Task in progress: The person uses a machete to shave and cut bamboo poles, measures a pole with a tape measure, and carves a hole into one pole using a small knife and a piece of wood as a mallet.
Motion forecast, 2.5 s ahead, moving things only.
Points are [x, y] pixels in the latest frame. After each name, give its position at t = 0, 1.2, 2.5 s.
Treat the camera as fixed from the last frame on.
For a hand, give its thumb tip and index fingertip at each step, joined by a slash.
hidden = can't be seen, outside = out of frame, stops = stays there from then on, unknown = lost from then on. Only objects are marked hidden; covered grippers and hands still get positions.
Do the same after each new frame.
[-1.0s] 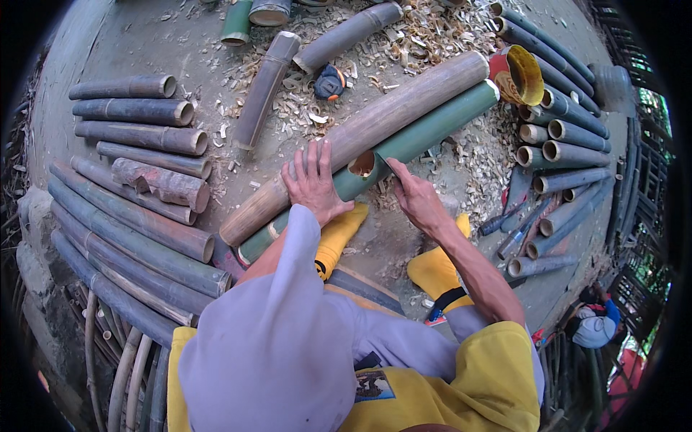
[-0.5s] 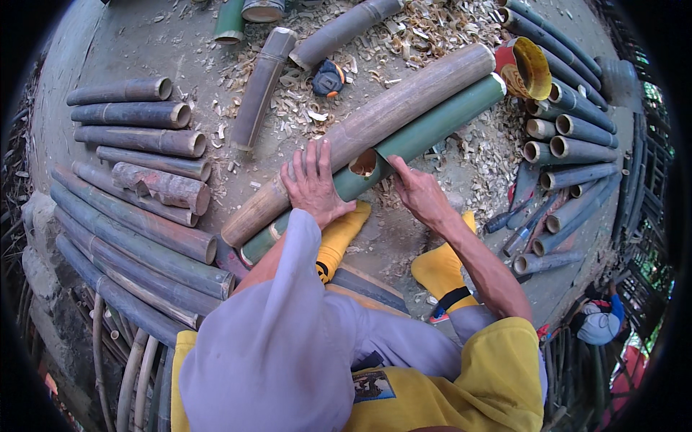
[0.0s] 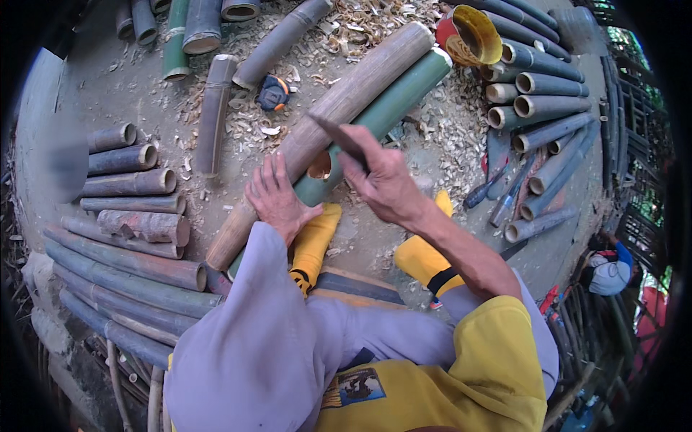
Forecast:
green bamboo pole with carved hole: [348, 149] [357, 136] [355, 6]
long brown bamboo pole: [317, 130] [322, 117] [266, 66]
left hand: [325, 209]/[283, 155] [288, 190]/[260, 159] [264, 153]/[260, 137]
right hand: [346, 166]/[342, 143] [457, 147]/[478, 132] outside

